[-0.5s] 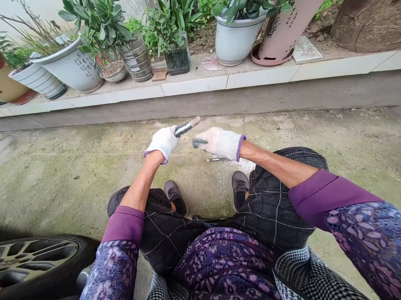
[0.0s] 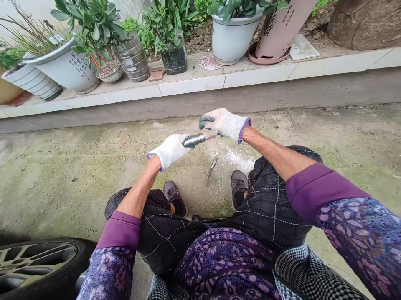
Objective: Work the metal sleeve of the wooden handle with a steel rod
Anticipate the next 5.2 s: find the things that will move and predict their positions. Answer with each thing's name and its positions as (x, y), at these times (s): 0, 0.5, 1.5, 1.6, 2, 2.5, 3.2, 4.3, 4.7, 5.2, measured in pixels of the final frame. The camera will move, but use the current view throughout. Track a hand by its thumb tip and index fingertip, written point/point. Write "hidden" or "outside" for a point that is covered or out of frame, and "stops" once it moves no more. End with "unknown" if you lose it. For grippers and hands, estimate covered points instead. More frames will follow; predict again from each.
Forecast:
thick wooden handle with coiled metal sleeve: (190, 141) (180, 136) (183, 139) (184, 140) (176, 132) (187, 140) (179, 127) (174, 141) (180, 136) (186, 131)
thin rod with wire wrapping: (212, 169) (203, 173) (205, 171) (207, 171) (208, 160) (200, 177) (217, 171) (210, 165) (205, 167) (215, 164)
left hand: (192, 147)/(194, 145) (183, 141)/(182, 140) (180, 142)/(180, 143) (180, 143)/(180, 145) (182, 139)/(184, 137) (182, 143)/(183, 144) (187, 131)/(187, 130) (187, 129)/(184, 129) (192, 117)/(195, 124) (196, 132)/(195, 132)
right hand: (204, 126)/(201, 130) (198, 138)/(196, 141) (199, 135)/(199, 139) (199, 135)/(199, 139) (192, 136)/(191, 140) (203, 128)/(201, 133) (196, 139)/(194, 144) (193, 137)/(188, 135) (201, 136)/(198, 138) (208, 130)/(205, 134)

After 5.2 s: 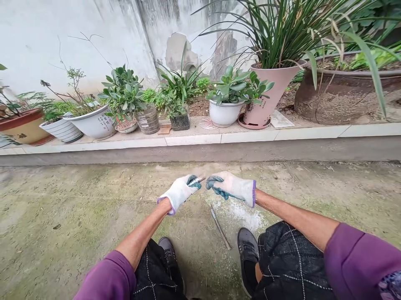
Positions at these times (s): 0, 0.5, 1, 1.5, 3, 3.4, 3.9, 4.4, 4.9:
thick wooden handle with coiled metal sleeve: (190, 184) (195, 197) (182, 180) (193, 192) (173, 183) (176, 185) (134, 184) (119, 190) (145, 193)
thin rod with wire wrapping: (220, 228) (224, 227) (207, 223) (217, 215) (207, 203) (214, 209) (231, 186) (242, 183) (217, 209)
left hand: (200, 187)/(199, 186) (208, 201)/(204, 202) (192, 183)/(191, 178) (204, 198)/(201, 195) (185, 171)/(183, 171) (185, 172)/(185, 167) (130, 164)/(132, 165) (109, 173)/(110, 175) (148, 172)/(147, 172)
right hand: (211, 188)/(209, 191) (208, 186)/(205, 189) (204, 188)/(203, 192) (208, 184)/(205, 187) (205, 188)/(202, 192) (210, 190)/(209, 193) (233, 172)/(230, 175) (243, 156)/(237, 154) (219, 168)/(212, 160)

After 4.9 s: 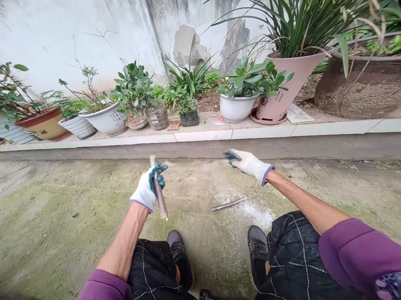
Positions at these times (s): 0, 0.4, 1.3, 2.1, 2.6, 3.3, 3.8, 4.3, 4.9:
thick wooden handle with coiled metal sleeve: (157, 187) (191, 186) (207, 193) (209, 203) (194, 179) (201, 188) (190, 177) (205, 197) (202, 190)
thin rod with wire wrapping: (229, 204) (229, 204) (229, 204) (229, 204) (229, 204) (229, 204) (229, 204) (236, 212) (231, 209)
left hand: (160, 166)/(158, 166) (203, 169)/(197, 171) (218, 200)/(216, 192) (212, 211)/(213, 207) (206, 182)/(203, 174) (212, 195)/(209, 186) (199, 182)/(198, 176) (213, 205)/(210, 201) (204, 196)/(205, 191)
right hand: (231, 163)/(222, 155) (200, 175)/(195, 170) (218, 179)/(215, 184) (217, 190)/(217, 192) (212, 182)/(209, 185) (215, 182)/(213, 187) (211, 187)/(210, 190) (216, 185)/(216, 190) (212, 192)/(212, 193)

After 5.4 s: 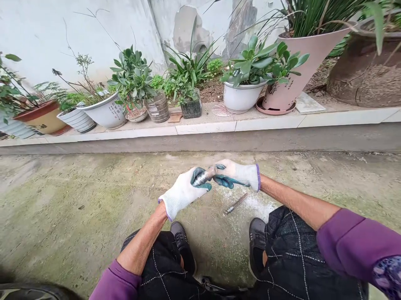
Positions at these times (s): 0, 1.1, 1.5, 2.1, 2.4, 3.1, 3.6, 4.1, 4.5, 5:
thick wooden handle with coiled metal sleeve: (197, 182) (201, 189) (208, 190) (204, 193) (195, 178) (198, 175) (200, 182) (195, 174) (205, 186) (195, 174)
thin rod with wire wrapping: (236, 204) (239, 200) (236, 197) (249, 204) (237, 205) (248, 202) (247, 199) (234, 198) (246, 202) (244, 203)
left hand: (209, 188)/(205, 180) (219, 197)/(217, 179) (223, 199)/(220, 200) (205, 196)/(203, 191) (205, 183)/(201, 182) (206, 179)/(204, 178) (198, 183)/(198, 181) (203, 179)/(201, 177) (207, 188)/(206, 189) (197, 176)/(195, 177)
right hand: (209, 175)/(211, 181) (218, 167)/(214, 170) (215, 172)/(212, 173) (214, 182)/(212, 186) (211, 180)/(208, 185) (214, 175)/(212, 179) (213, 173)/(212, 176) (210, 180)/(209, 185) (215, 174)/(213, 177) (211, 181)/(212, 185)

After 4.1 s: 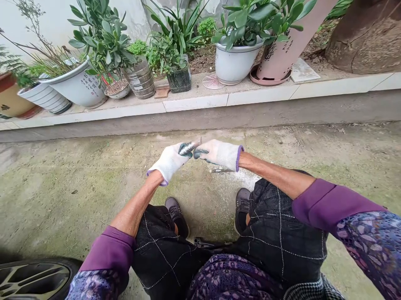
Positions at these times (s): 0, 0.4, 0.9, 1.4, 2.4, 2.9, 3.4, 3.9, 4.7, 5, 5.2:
thick wooden handle with coiled metal sleeve: (184, 151) (194, 162) (184, 151) (187, 149) (193, 153) (190, 157) (192, 158) (194, 160) (192, 159) (191, 152) (186, 142)
thin rod with wire wrapping: (221, 171) (232, 173) (230, 174) (219, 175) (223, 175) (223, 182) (221, 180) (229, 181) (220, 171) stops
left hand: (191, 155)/(189, 154) (196, 164)/(195, 165) (186, 153)/(184, 154) (197, 155)/(195, 152) (199, 156)/(198, 154) (191, 158)/(190, 159) unknown
right hand: (199, 156)/(198, 161) (203, 149)/(202, 153) (199, 157)/(201, 161) (203, 145)/(201, 149) (205, 146)/(202, 149) (204, 153)/(205, 156) (204, 152)/(204, 155) (208, 153)/(210, 157) (206, 151)/(208, 155) (208, 143)/(205, 146) (205, 147)/(202, 151)

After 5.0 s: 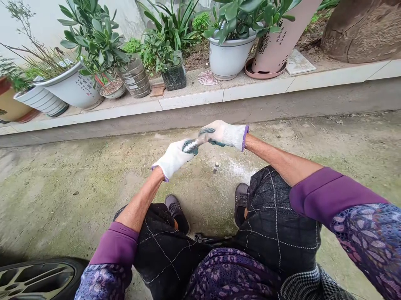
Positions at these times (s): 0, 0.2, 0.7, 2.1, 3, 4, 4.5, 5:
thick wooden handle with coiled metal sleeve: (187, 148) (182, 139) (187, 150) (211, 120) hidden (215, 147) (204, 149) (205, 143)
thin rod with wire wrapping: (216, 167) (215, 168) (207, 169) (214, 175) (184, 192) (181, 187) (194, 195) (187, 193)
left hand: (196, 152)/(195, 150) (191, 145)/(189, 142) (194, 157)/(193, 156) (193, 135)/(197, 136) (198, 169)/(200, 168) (199, 159)/(200, 157) (192, 157)/(197, 156) (197, 166)/(200, 166)
right hand: (203, 139)/(200, 143) (200, 143)/(198, 147) (202, 138)/(200, 139) (216, 126)/(216, 120) unknown

